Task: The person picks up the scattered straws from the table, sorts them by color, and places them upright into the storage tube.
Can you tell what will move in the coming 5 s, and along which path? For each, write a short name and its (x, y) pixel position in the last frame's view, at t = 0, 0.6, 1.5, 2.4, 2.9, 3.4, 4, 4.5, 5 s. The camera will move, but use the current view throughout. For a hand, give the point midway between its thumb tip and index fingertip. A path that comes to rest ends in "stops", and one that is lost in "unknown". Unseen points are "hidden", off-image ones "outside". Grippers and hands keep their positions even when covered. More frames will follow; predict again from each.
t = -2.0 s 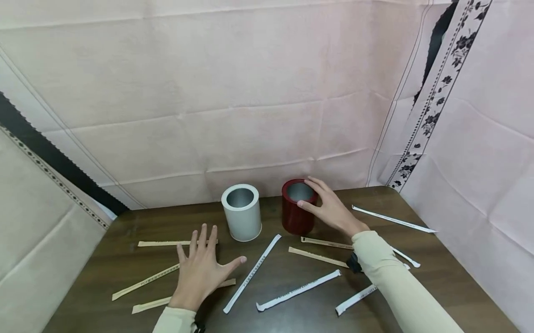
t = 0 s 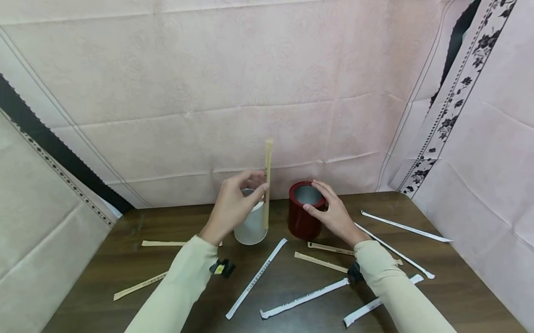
tan paper-wrapped straw: (268, 185) (301, 162) (315, 195) stops
white paper-wrapped straw: (257, 277) (257, 277) (257, 277) (262, 266) (261, 217) (283, 134) (297, 177) (301, 191) (301, 191)
left hand: (266, 183) (300, 157) (273, 218) (256, 272) (260, 217) (283, 141) (295, 177) (292, 173) (284, 192)

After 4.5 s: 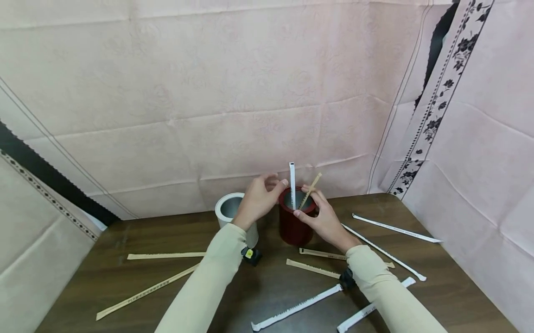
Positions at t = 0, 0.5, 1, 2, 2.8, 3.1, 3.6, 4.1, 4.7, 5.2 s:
tan paper-wrapped straw: (343, 257) (343, 257) (343, 257) (343, 257) (337, 247) (326, 218) (256, 160) (235, 182) (228, 193) (228, 193)
left hand: (281, 178) (273, 198) (259, 203) (241, 199) stops
right hand: (296, 200) (297, 202) (296, 204) (322, 227) (337, 247) (326, 220) (259, 163) (235, 181) (255, 184) (322, 249)

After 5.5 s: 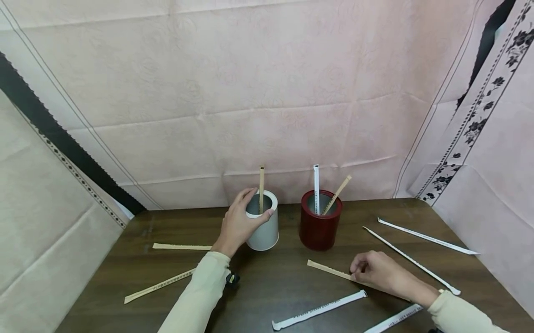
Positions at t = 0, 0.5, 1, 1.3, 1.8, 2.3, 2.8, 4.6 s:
tan paper-wrapped straw: (357, 279) (351, 268) (332, 199) (299, 164) (262, 186) (266, 208) stops
right hand: (350, 276) (347, 267) (328, 198) (296, 168) (260, 184) (281, 201) (273, 199) (253, 204)

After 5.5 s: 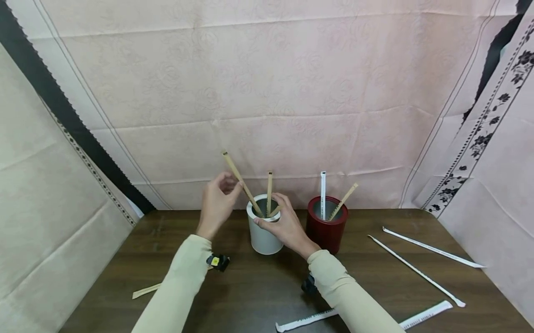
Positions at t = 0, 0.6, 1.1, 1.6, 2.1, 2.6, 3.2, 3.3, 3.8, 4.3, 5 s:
tan paper-wrapped straw: (244, 185) (254, 204) stops
tan paper-wrapped straw: (152, 289) (152, 289) (152, 289) (193, 273) (194, 265) (208, 205) (234, 190) (240, 196) (249, 202) (248, 194) (253, 209)
left hand: (239, 180) (240, 199) (196, 246) (194, 274) (196, 264) (208, 200) (236, 189) (241, 196) (245, 207) (244, 183) (249, 208)

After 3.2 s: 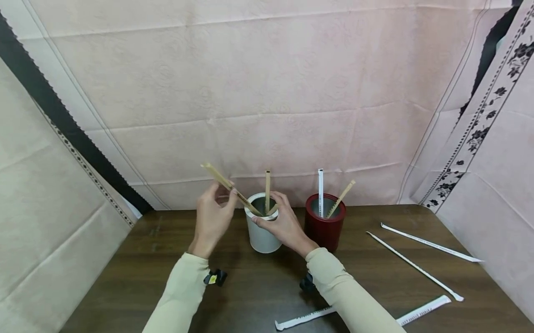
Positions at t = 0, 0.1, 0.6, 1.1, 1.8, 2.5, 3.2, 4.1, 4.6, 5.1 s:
tan paper-wrapped straw: (335, 206) (335, 206) (335, 206) (335, 206) (335, 206) (335, 206) (335, 206) (337, 204) (331, 165) (276, 189)
tan paper-wrapped straw: (231, 189) (238, 195) (248, 200) (245, 193) (253, 207) (249, 203) stops
left hand: (233, 188) (238, 195) (243, 206) (241, 182) (247, 207) (252, 206) (262, 204) stops
right hand: (258, 205) (258, 205) (259, 204) (258, 205) (259, 204) (262, 204) (279, 213) (338, 193) (336, 154) (280, 177)

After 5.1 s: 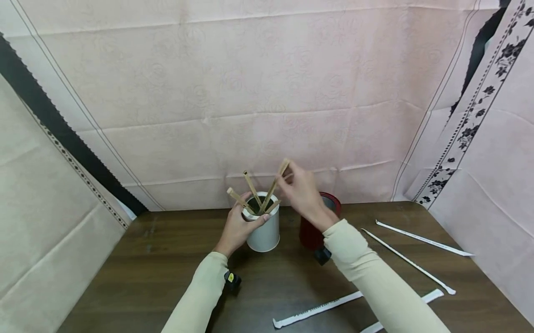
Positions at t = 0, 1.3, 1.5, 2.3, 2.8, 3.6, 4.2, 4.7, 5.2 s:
tan paper-wrapped straw: (273, 188) (255, 200) stops
white paper-wrapped straw: (422, 239) (422, 239) (422, 239) (422, 239) (419, 236) (409, 212) (350, 167) (322, 196) (308, 204)
dark red storage tube: (319, 222) (320, 222) (319, 222) (311, 225) (308, 228) stops
left hand: (260, 203) (240, 194) (258, 196) (311, 206) (310, 209) stops
right hand: (276, 176) (318, 202) (318, 202) (339, 195) (407, 227) (400, 206) (349, 165) (319, 192) (347, 198)

